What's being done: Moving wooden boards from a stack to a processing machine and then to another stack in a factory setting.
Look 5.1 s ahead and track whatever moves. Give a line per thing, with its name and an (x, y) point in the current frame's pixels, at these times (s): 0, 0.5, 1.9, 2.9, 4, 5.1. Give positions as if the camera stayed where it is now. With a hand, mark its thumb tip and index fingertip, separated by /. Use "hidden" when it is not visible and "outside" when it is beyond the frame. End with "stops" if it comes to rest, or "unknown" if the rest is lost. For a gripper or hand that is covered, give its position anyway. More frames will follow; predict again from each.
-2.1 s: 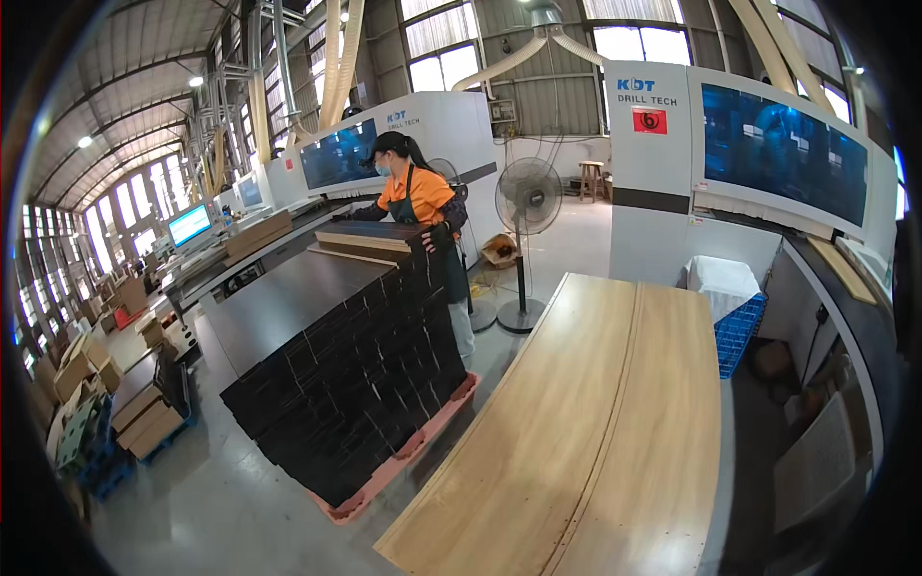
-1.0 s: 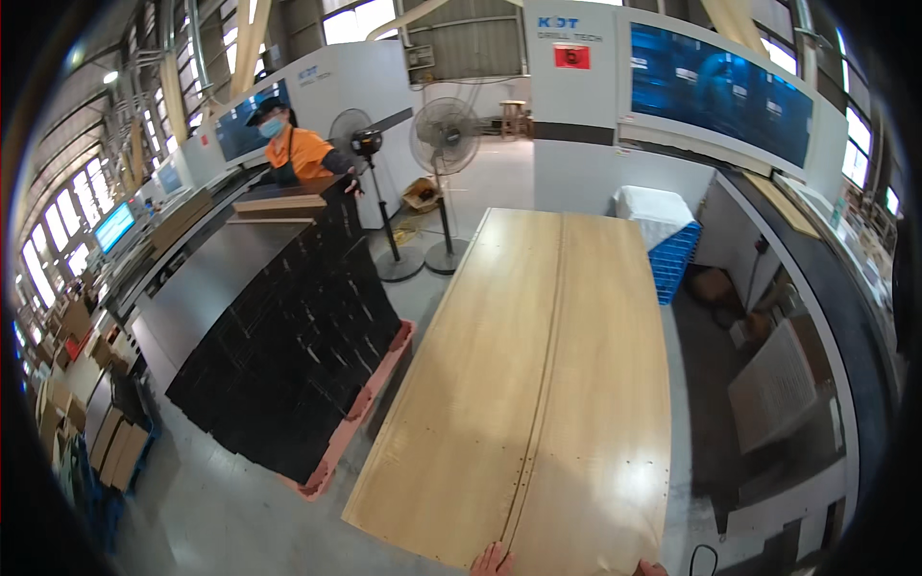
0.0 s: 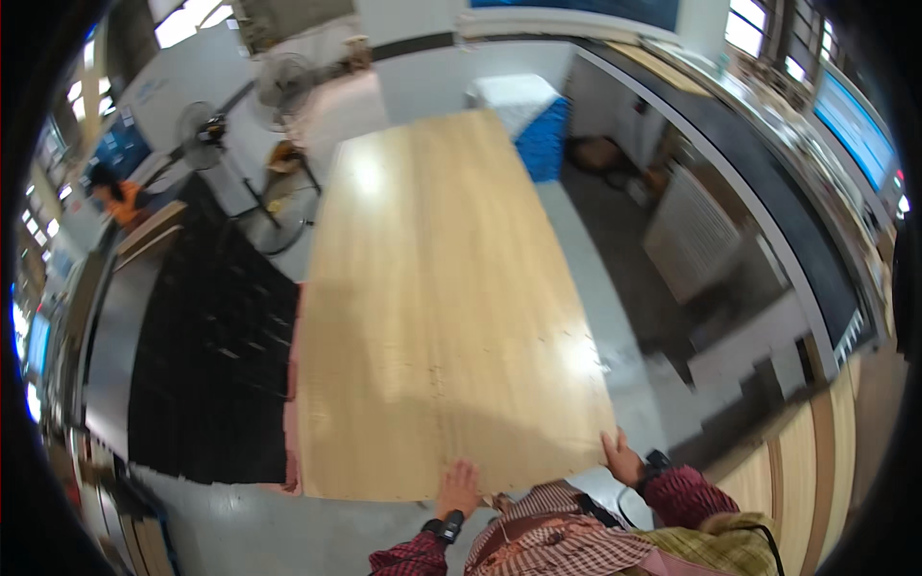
light wood board with drilled holes: (497, 274) (531, 288) (488, 241) (482, 185) (474, 163) (468, 171)
left hand: (478, 493)/(471, 466) (489, 495)/(466, 465) (542, 417)/(517, 420) (593, 238)/(588, 241) (522, 163)/(516, 172) (515, 198)/(514, 205)
right hand: (606, 462)/(605, 435) (607, 467)/(614, 435) (677, 352)/(673, 358) (657, 236)/(655, 241) (513, 137)/(517, 145) (490, 114)/(490, 116)

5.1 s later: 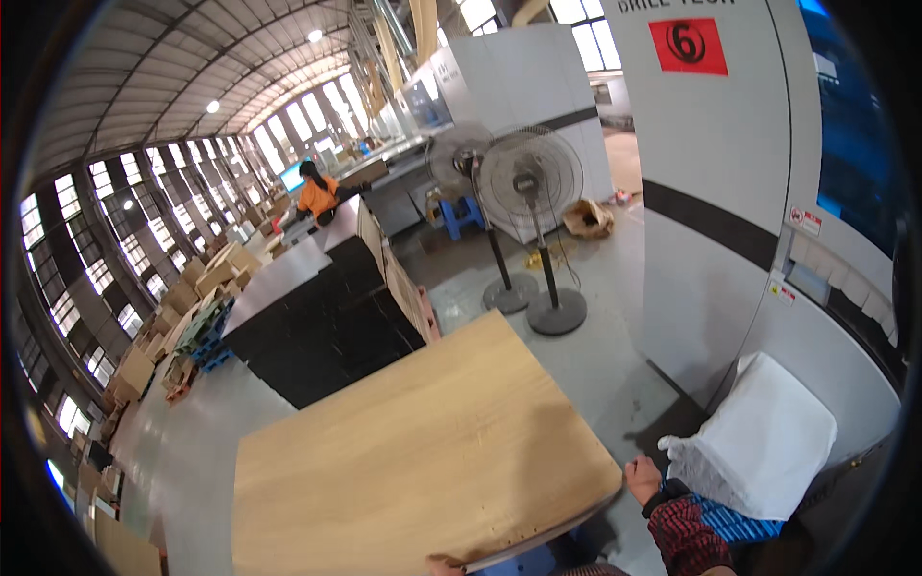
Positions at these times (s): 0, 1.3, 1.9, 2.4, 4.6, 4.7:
left hand: (462, 553)/(459, 553) (456, 516)/(462, 516) (454, 512)/(460, 512) (451, 511)/(456, 511) (441, 538)/(444, 536) (441, 539)/(443, 538)
right hand: (630, 464)/(635, 461) (613, 464)/(616, 466) stops

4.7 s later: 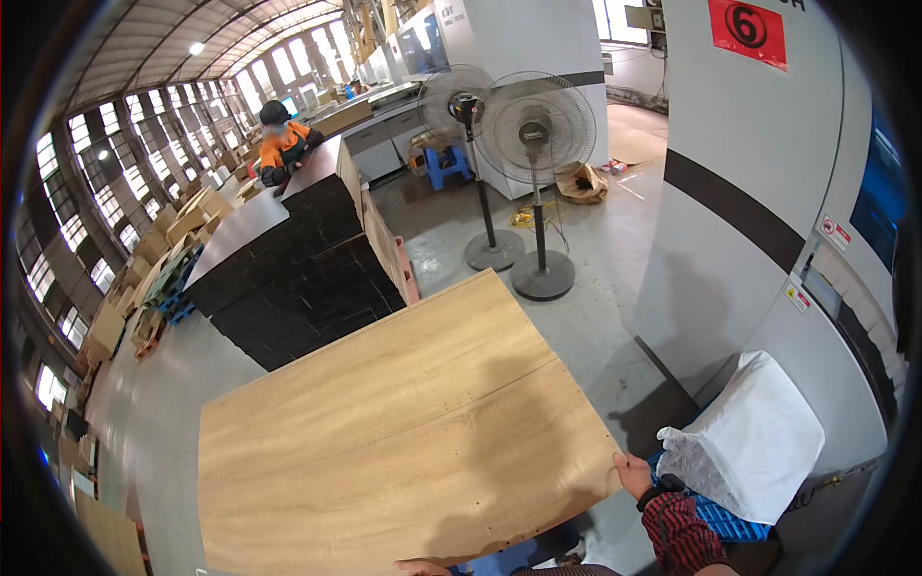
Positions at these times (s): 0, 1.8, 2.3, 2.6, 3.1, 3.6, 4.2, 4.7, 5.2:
left hand: (425, 536)/(427, 532) outside outside outside unknown

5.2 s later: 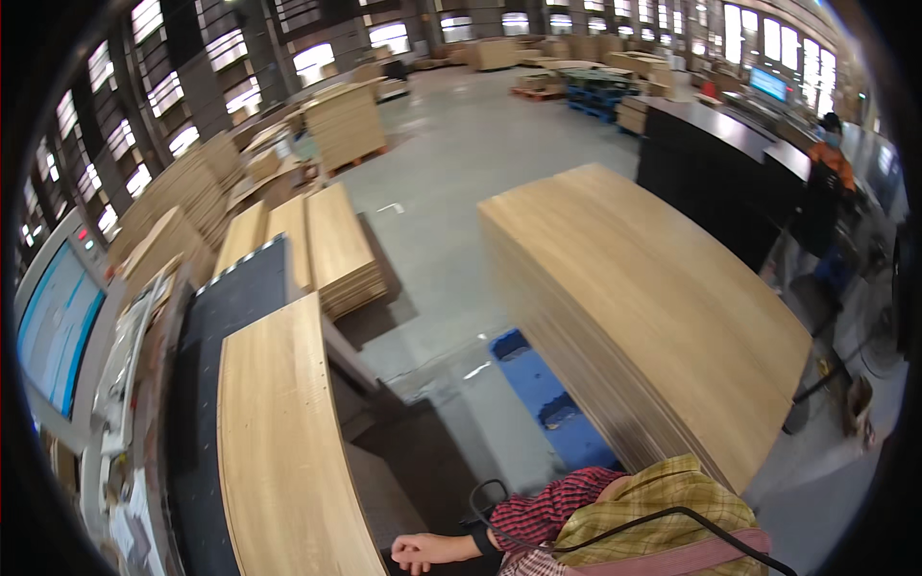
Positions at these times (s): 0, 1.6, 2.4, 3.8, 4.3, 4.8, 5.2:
light wood board with drilled holes: (285, 461) (524, 257) (673, 314) (605, 275) stops
right hand: (395, 559)/(400, 565) (553, 336)/(538, 336) (638, 365)/(634, 360) (461, 73)/(453, 68) (458, 71)/(452, 74) (458, 75)/(451, 72) (522, 152)/(521, 152)

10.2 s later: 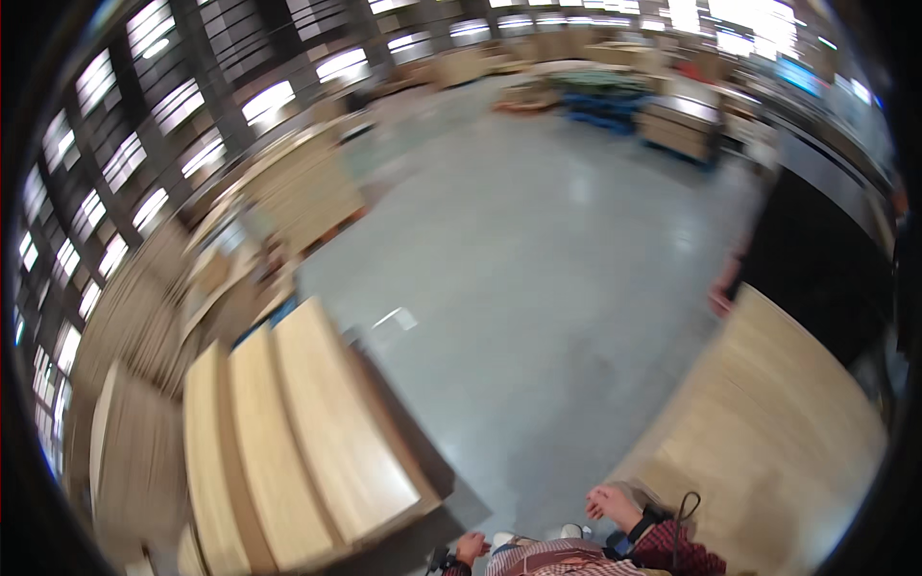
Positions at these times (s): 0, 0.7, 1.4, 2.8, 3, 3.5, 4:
plain light wood board: (343, 418) (343, 418) (298, 426) (276, 436) (274, 431) (221, 439) (245, 553)
left hand: (477, 538)/(480, 537) (396, 571)/(403, 570) (346, 557)/(349, 555) (366, 533)/(346, 534) (379, 529)/(361, 532) (323, 537)/(310, 536) outside
right hand: (587, 494)/(582, 500) (449, 514)/(454, 520) (363, 486)/(370, 489) (349, 465)/(355, 468) (338, 461)/(342, 464) (259, 468)/(260, 468) (280, 484)/(277, 475)

